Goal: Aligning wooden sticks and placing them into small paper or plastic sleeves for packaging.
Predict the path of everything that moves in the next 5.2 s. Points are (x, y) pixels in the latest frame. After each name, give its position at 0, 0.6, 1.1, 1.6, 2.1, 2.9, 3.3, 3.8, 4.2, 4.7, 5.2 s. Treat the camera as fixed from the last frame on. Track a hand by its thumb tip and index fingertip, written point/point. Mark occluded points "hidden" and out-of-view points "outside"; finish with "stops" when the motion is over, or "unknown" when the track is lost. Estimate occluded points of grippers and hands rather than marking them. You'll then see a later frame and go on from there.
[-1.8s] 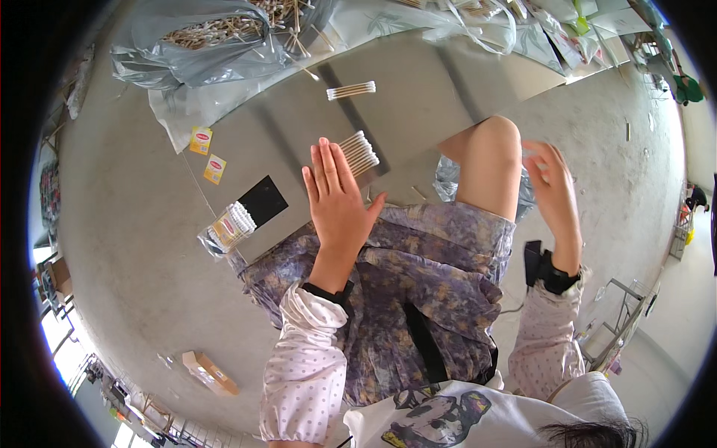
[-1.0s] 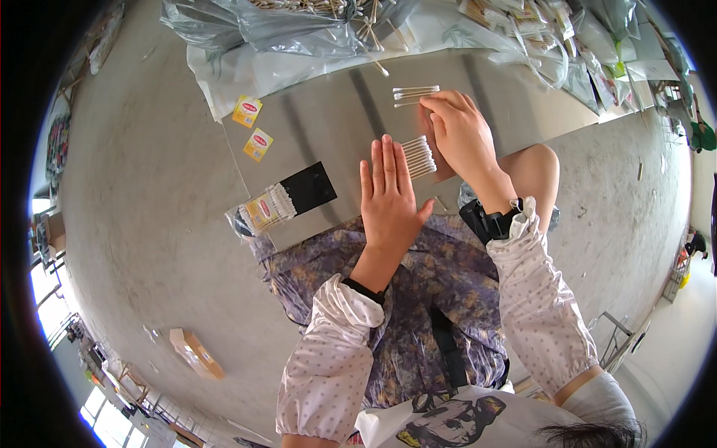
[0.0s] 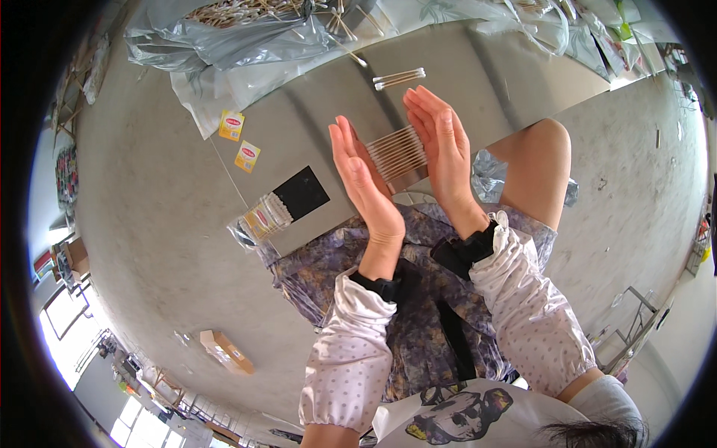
row of cotton swabs: (395, 153) (383, 160) (383, 158) (323, 175) (299, 197) (278, 211) hidden hidden hidden hidden hidden
labelled plastic packet of cotton swabs: (259, 221) (259, 221) (259, 221) (259, 221) (285, 207) (268, 217) (268, 215) (268, 213) (228, 262) (351, 189) (384, 165)
left hand: (345, 157)/(332, 123) (347, 201)/(341, 173) (348, 190)/(358, 171) (231, 228)/(227, 217) (245, 194)/(262, 199) (263, 204)/(246, 200) (287, 231)/(265, 199) (278, 209)/(269, 187) (238, 236)/(232, 233) (335, 191)/(332, 180) (379, 162)/(379, 157)
right hand: (447, 107)/(419, 90) (385, 122)/(380, 88) (389, 127)/(374, 91) (322, 142)/(305, 111) (293, 162)/(276, 135) (270, 162)/(263, 150) (266, 191)/(263, 170) (336, 192)/(322, 176) (352, 216)/(341, 194) (365, 181)/(335, 168) (399, 147)/(376, 147)

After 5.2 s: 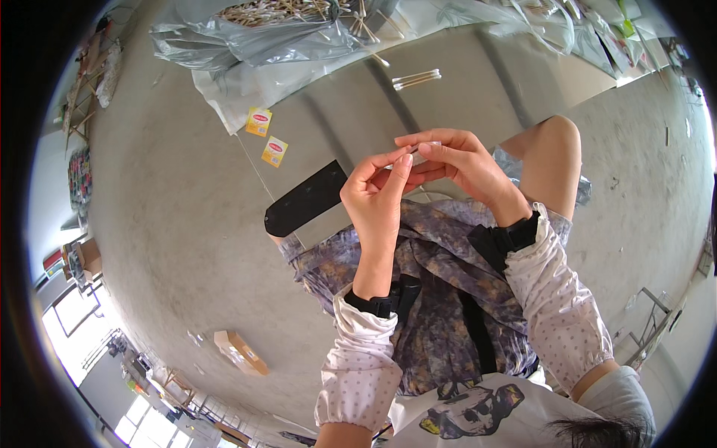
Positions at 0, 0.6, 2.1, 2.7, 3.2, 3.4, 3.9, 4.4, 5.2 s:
labelled plastic packet of cotton swabs: (408, 159) (407, 169) (401, 165) (394, 159) (391, 152) (383, 154) (385, 157) (388, 152) (394, 167)
left hand: (404, 155)/(404, 151) (401, 167)/(393, 164) (388, 172)/(386, 157) (390, 162)/(388, 152) (381, 162)/(383, 150) (384, 156)/(380, 149) (380, 159)/(375, 154) (377, 163)/(376, 146) (383, 162)/(380, 153)
right hand: (423, 141)/(400, 142) (419, 153)/(393, 154) (409, 166)/(387, 152) (404, 154)/(399, 146) (408, 153)/(403, 146) (402, 154)/(403, 152) (401, 149)/(402, 148) (402, 144)/(399, 143) (410, 155)/(404, 150)

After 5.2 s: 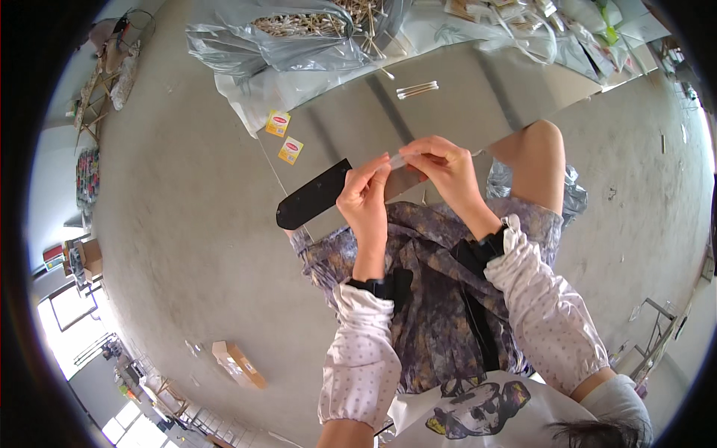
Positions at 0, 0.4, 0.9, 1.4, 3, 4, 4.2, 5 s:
labelled plastic packet of cotton swabs: (397, 166) (411, 235) (416, 289) (424, 289) (483, 93) hidden hidden hidden
left hand: (387, 160)/(384, 152) (406, 237)/(401, 230) (411, 283)/(405, 285) (400, 294)/(393, 292) (378, 249)/(364, 229) (290, 121)/(274, 105) (302, 93)/(288, 72) (291, 120)/(284, 121)
right hand: (411, 153)/(405, 149) (433, 219)/(431, 220) (425, 284)/(428, 282) (443, 275)/(446, 272) (515, 110)/(509, 108) (410, 168)/(405, 169) (405, 176)/(401, 176) (399, 183)/(393, 178)

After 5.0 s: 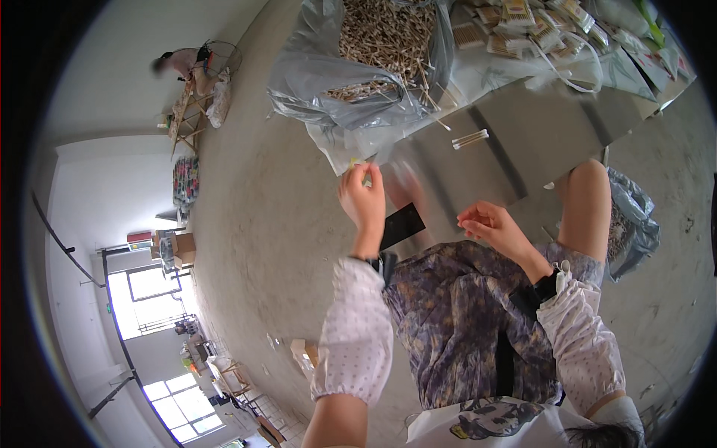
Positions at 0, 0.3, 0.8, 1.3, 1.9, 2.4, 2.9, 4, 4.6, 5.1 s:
empty clear plastic sleeve: (365, 177) (442, 246) (450, 278) (419, 322) (407, 330) (375, 304) (359, 264) (368, 239) stops
left hand: (374, 165)/(369, 165) (440, 260)/(443, 254) (458, 287)/(464, 284) (451, 310)/(452, 314) (462, 326)/(436, 296) (410, 286)/(402, 282) (380, 250)/(370, 247) (389, 236)/(376, 225) (386, 246)/(365, 203) (387, 246)/(366, 202)
right hand: (462, 226)/(460, 220) (460, 250)/(448, 228) (467, 276)/(479, 261) (453, 318)/(448, 308) (468, 307)/(466, 297) outside unknown

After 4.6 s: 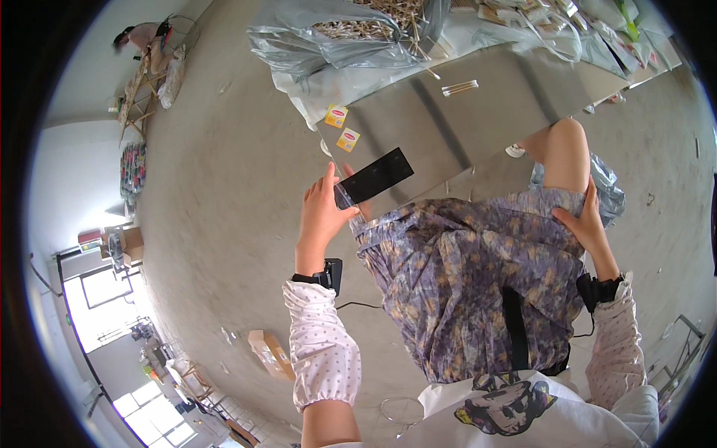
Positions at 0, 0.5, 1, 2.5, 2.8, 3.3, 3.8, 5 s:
left hand: (353, 211)/(330, 162) (356, 211)/(333, 159) (352, 210)/(333, 164) (349, 211)/(327, 168) (353, 209)/(332, 162) (397, 193)/(364, 151) (431, 112)/(417, 82) (423, 132)/(419, 105)
right hand: (555, 211)/(589, 174) (553, 212)/(588, 172) (554, 211)/(588, 172) (555, 211)/(588, 172) (555, 211)/(588, 172) (557, 208)/(589, 170) (487, 117)/(474, 87) (458, 127)/(449, 104)

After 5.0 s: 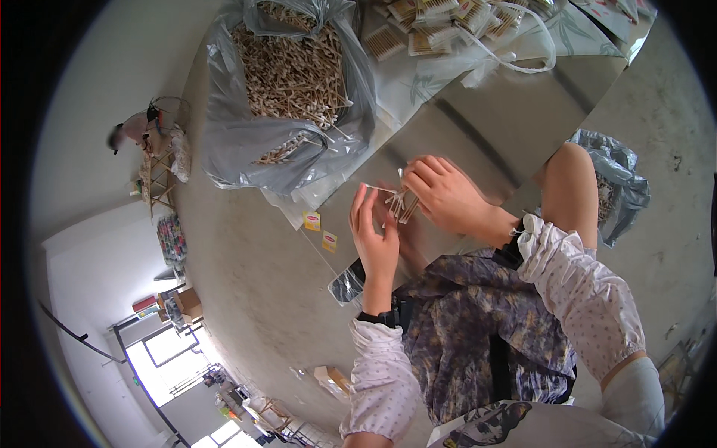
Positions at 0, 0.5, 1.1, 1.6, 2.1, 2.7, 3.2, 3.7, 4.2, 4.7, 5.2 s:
loose bunch of cotton swabs: (403, 204) (400, 215) (402, 208) (403, 207) (402, 219) (410, 211) (408, 215) (408, 215) (408, 215) (410, 209) (412, 193)
single cotton swab: hidden hidden hidden hidden hidden hidden (412, 191) (409, 170) (413, 168) (414, 168) (473, 120)
single cotton swab: (379, 188) (370, 197) (367, 193) (387, 189) (392, 194) (398, 191) (398, 189) (395, 190) (378, 236) hidden hidden
left hand: (389, 214)/(376, 190) (410, 228)/(390, 201) (391, 216)/(384, 200) (387, 213)/(384, 201) (389, 215)/(388, 205) (393, 209)/(390, 207) (397, 205)/(389, 206) (381, 195)/(379, 194) (377, 243)/(369, 244) (395, 198)/(391, 198) (449, 199)/(387, 182)
right hand: (419, 201)/(403, 182) (424, 199)/(414, 193) (425, 196)/(422, 195) (427, 196)/(421, 194) (424, 217)/(421, 212) (433, 190)/(427, 174) (421, 196)/(415, 182) (426, 162)/(427, 160) (426, 161)/(427, 158) (428, 161)/(430, 159) (506, 123)/(498, 117)

